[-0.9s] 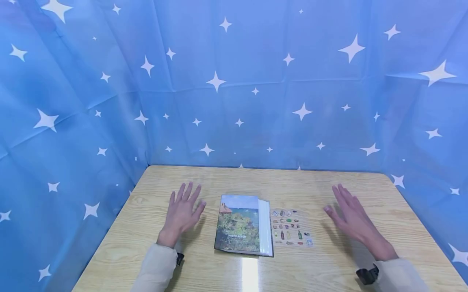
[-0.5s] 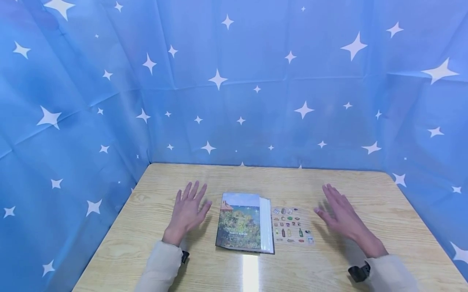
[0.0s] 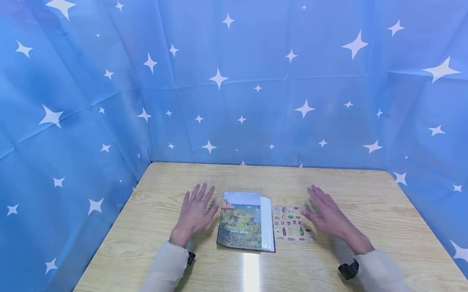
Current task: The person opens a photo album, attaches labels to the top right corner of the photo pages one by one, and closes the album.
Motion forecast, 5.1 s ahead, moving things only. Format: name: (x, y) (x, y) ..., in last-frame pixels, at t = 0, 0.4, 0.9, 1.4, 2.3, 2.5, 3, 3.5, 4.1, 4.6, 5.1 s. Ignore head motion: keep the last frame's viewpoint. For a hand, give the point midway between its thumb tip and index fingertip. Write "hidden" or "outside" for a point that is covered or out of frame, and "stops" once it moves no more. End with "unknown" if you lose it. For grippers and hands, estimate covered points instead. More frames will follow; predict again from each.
left hand: (221, 195) (230, 198) (240, 201) (249, 205) (261, 210) (264, 212) (268, 214) (269, 214) (266, 211) (262, 207) (256, 202)
right hand: (312, 200) (300, 204) (288, 207) (281, 211) (275, 219) stops

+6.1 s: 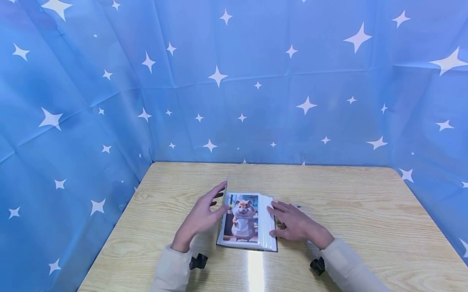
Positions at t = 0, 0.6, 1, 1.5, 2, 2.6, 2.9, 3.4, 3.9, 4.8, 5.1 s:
photo album: (247, 221) (246, 221) (243, 221) (238, 220) (233, 220) (230, 220) stops
left hand: (234, 193) (224, 191) (215, 191) (206, 192) (198, 195) (193, 198) (191, 200) (190, 204) (190, 206) stops

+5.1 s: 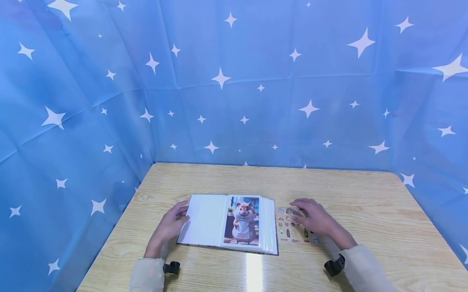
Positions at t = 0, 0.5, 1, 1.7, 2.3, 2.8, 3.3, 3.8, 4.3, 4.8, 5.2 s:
clear sticker sheet: (294, 228) (294, 228) (294, 228) (294, 230) (294, 232) (293, 239) (293, 244) (284, 250) (279, 253) (274, 251) (271, 246)
small sticker label: hidden hidden hidden hidden hidden hidden (284, 216) (280, 211) (274, 207) (269, 209) (268, 209)
left hand: (193, 209) (195, 208) (204, 204) (225, 204) (238, 206) (249, 209) (261, 211) (271, 211) (277, 205) (274, 206) (273, 208)
right hand: (297, 211) (302, 214) (302, 214) (303, 214) (301, 214) (303, 214) (305, 211) (303, 207) (298, 205) (292, 208) (287, 207)

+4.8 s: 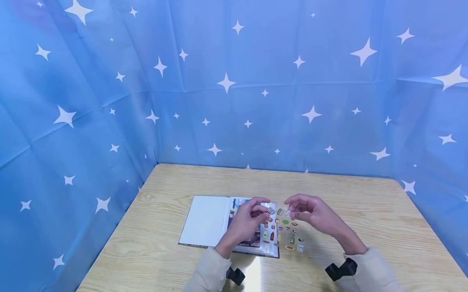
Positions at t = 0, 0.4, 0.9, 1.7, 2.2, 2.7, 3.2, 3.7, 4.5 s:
clear sticker sheet: (284, 228) (276, 229) (275, 233) (273, 236) (272, 236) (270, 235) (270, 235) (274, 235) (288, 234)
small sticker label: (271, 211) (270, 211) (271, 214) (272, 215) (270, 215) (270, 216) (275, 215) (277, 213) (280, 210)
right hand: (293, 210) (288, 209) (279, 213) (277, 214) (276, 213) (277, 214) (280, 212) (283, 211) (287, 210)

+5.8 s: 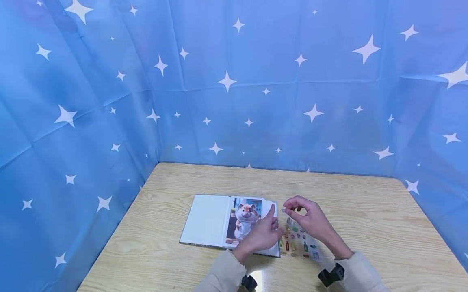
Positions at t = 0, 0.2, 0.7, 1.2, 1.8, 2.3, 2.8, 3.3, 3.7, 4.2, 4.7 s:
clear sticker sheet: (298, 239) (288, 235) stops
small sticker label: (284, 210) (284, 210) (285, 210) (283, 209) (275, 207) (269, 205) (261, 202) (257, 202) stops
left hand: (285, 216) (287, 217) (288, 217) (283, 213) (271, 216) (266, 226) unknown
right hand: (290, 210) (291, 210) (292, 209) (289, 208) (282, 206) (276, 203) (270, 199) (266, 199) (265, 200) stops

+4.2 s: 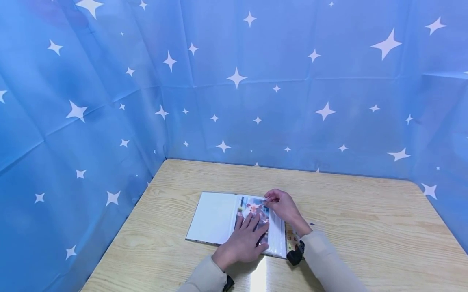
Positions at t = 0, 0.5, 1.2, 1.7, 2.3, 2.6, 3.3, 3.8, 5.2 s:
right hand: (271, 201) (270, 201) (272, 198) (274, 198) (276, 198) (277, 199) (281, 207) (279, 214) (279, 224)

